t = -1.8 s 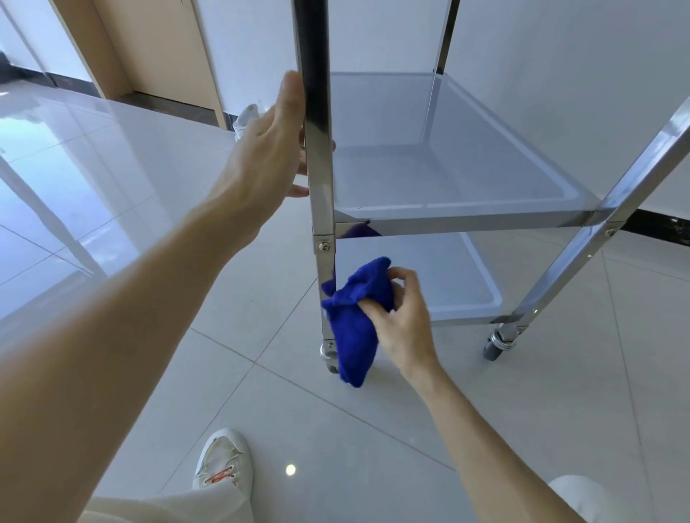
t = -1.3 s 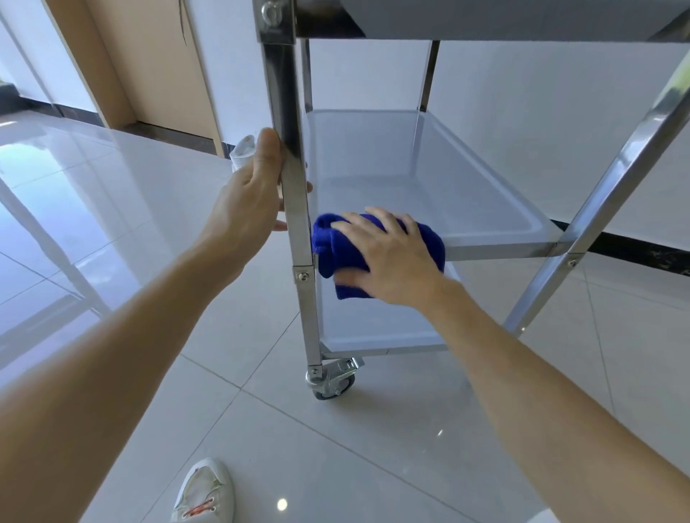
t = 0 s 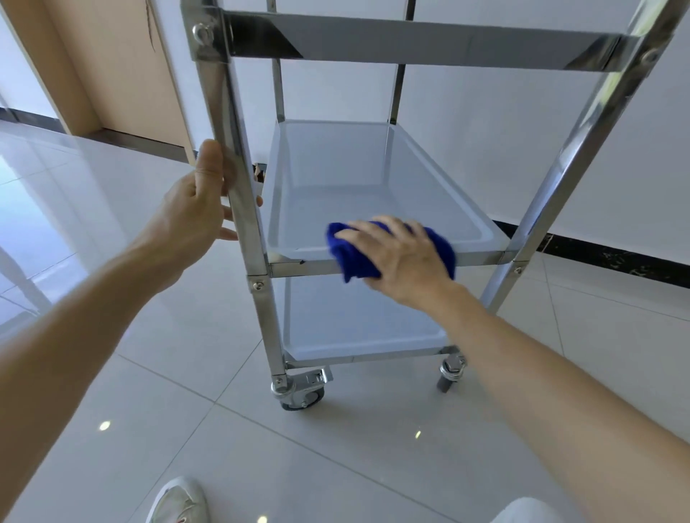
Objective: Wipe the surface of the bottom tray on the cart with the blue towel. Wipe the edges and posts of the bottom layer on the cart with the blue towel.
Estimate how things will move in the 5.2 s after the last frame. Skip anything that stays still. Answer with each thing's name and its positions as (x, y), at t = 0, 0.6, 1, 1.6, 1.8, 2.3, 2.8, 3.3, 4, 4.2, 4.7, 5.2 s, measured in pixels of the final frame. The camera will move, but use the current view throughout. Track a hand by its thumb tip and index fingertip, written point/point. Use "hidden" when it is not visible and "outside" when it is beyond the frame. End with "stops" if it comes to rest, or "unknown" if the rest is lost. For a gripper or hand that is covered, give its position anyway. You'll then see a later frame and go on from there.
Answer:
blue towel: (377, 248) (453, 256) (413, 364) (320, 346) (314, 348) (386, 347) (320, 353) (414, 344) (520, 348) (587, 296) (545, 221) (428, 243)
left hand: (208, 140)/(256, 185) (244, 175)/(257, 186) (273, 247)/(269, 249) (273, 250)/(269, 248) (268, 248)/(265, 242) (265, 253)/(264, 249) (261, 256)/(260, 245) (263, 259)/(262, 250) (279, 248)/(226, 287) (340, 241)/(313, 254) (338, 211)/(329, 194) (329, 148)/(326, 134)
right hand: (368, 276)/(345, 230) (460, 288)/(435, 241) (415, 352)/(395, 326) (295, 385)/(290, 341) (294, 375)/(283, 334) (374, 370)/(360, 331) (299, 375)/(280, 337) (421, 366)/(396, 325) (532, 343)/(521, 317) (605, 285)/(591, 257) (554, 193)/(546, 162) (437, 226)/(422, 198)

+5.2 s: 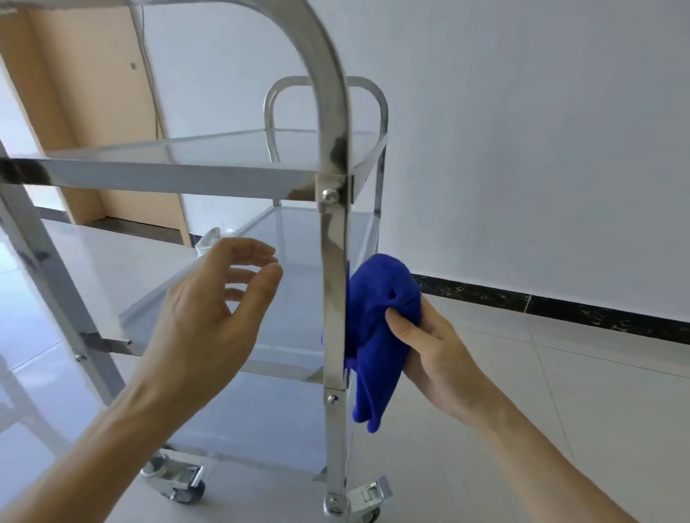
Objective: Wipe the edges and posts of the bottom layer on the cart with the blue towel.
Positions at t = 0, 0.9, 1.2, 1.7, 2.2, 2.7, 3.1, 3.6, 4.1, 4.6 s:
blue towel: (377, 329) (323, 321) (323, 333) (357, 337) (385, 353) (394, 387) (465, 81) (313, 161) (345, 167) (346, 164)
three-tier steel cart: (275, 302) (203, 280) (220, 293) (293, 291) (369, 289) (422, 294) (416, 294) (428, 285) stops
left hand: (273, 269)/(275, 255) (203, 241)/(224, 257) (183, 251)/(204, 265) (161, 237)/(192, 251) (168, 218)/(205, 235) (193, 217)/(218, 238) (199, 219)/(225, 240) (211, 217)/(235, 233) (202, 215)/(229, 235) (217, 214)/(245, 228)
right hand: (382, 314)/(370, 289) (310, 292)/(319, 296) (317, 300)/(320, 304) (360, 300)/(358, 308) (394, 318)/(392, 330) (421, 343)/(404, 363) (415, 116)/(476, 11) (251, 135)/(274, 124) (287, 199)/(281, 144) (273, 188)/(282, 140)

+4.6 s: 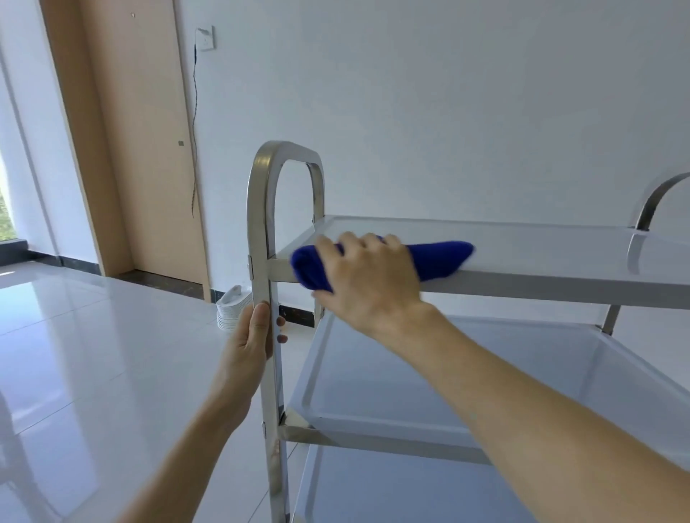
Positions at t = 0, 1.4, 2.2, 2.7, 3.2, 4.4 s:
blue towel: (383, 262) (529, 275) (517, 279) (671, 290) outside outside
left hand: (261, 304)/(284, 314) (390, 240)/(399, 224) (385, 235)/(396, 235) (381, 235)/(393, 238) (390, 235)/(386, 225) (554, 483)/(564, 425)
right hand: (316, 282)/(325, 240) (499, 297)/(494, 252) (487, 299)/(480, 251) (619, 317)/(621, 267) outside outside

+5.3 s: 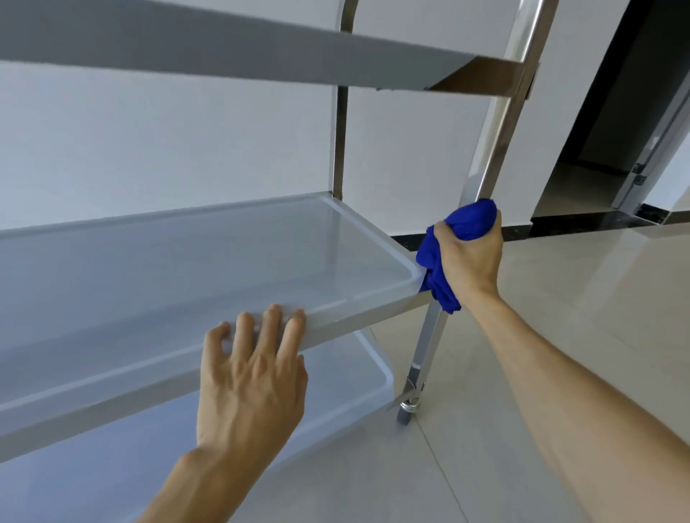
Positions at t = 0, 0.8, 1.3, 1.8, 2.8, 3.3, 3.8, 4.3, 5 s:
blue towel: (451, 246) (449, 264) (429, 349) (426, 349) (396, 307) (373, 328) (345, 342) (340, 331) (85, 406)
left hand: (287, 358)/(280, 319) (283, 360)/(273, 313) (287, 368)/(278, 318) (285, 363)/(275, 320) (281, 368)/(276, 318) (264, 373)/(276, 319) (302, 348)/(315, 314) (343, 338)/(350, 291) (75, 427)/(76, 367)
right hand: (440, 225)/(462, 217) (441, 231)/(460, 230) (408, 332)/(429, 318) (410, 320)/(431, 310) (350, 354)/(357, 285) (332, 373)/(332, 284) (349, 370)/(357, 273) (385, 365)/(387, 277) (243, 358)/(201, 290)

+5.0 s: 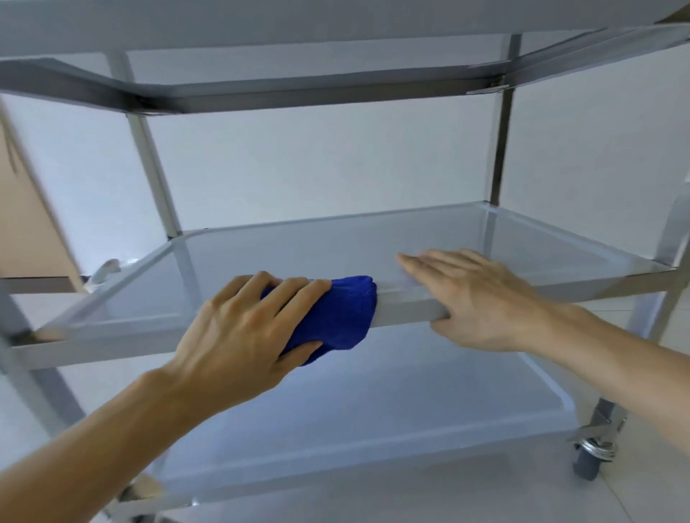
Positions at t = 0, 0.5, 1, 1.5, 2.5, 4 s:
blue towel: (323, 315) (144, 339) (70, 296) outside (32, 338) (214, 449)
left hand: (318, 327)/(319, 286) (148, 345)/(144, 300) (73, 269)/(79, 250) outside (33, 311)/(14, 310) (191, 422)/(194, 398)
right hand: (428, 314)/(397, 249) (362, 343)/(356, 257) (264, 347)/(274, 283) (264, 350)/(270, 298) (243, 342)/(233, 278) (247, 455)/(242, 439)

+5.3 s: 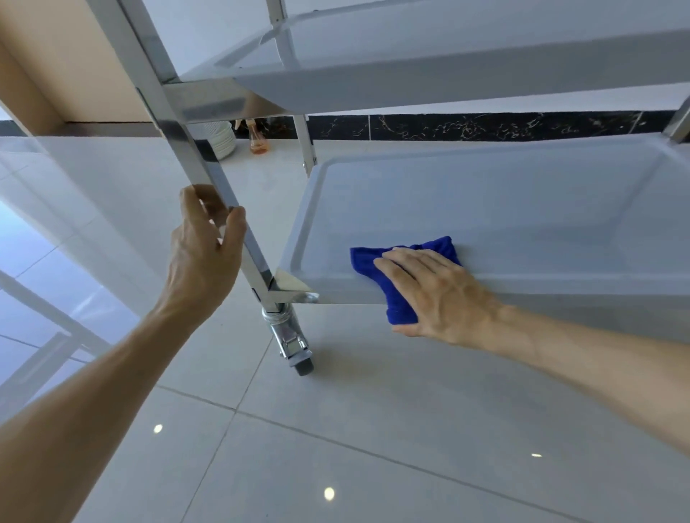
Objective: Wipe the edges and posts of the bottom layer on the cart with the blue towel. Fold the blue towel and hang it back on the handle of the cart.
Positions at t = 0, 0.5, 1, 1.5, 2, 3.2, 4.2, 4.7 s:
blue towel: (401, 276) (549, 269) outside (611, 263) outside hidden outside outside
three-tier steel cart: (464, 49) (464, 49) (464, 49) (464, 49) (464, 49) (464, 49) (530, 94) (548, 69)
left hand: (241, 206)/(223, 202) (277, 273)/(267, 297) (512, 289)/(516, 256) (527, 290)/(540, 254) (534, 284)/(551, 243) unknown
right hand: (402, 332)/(389, 264) (540, 331)/(532, 253) outside (612, 317)/(599, 247) outside unknown

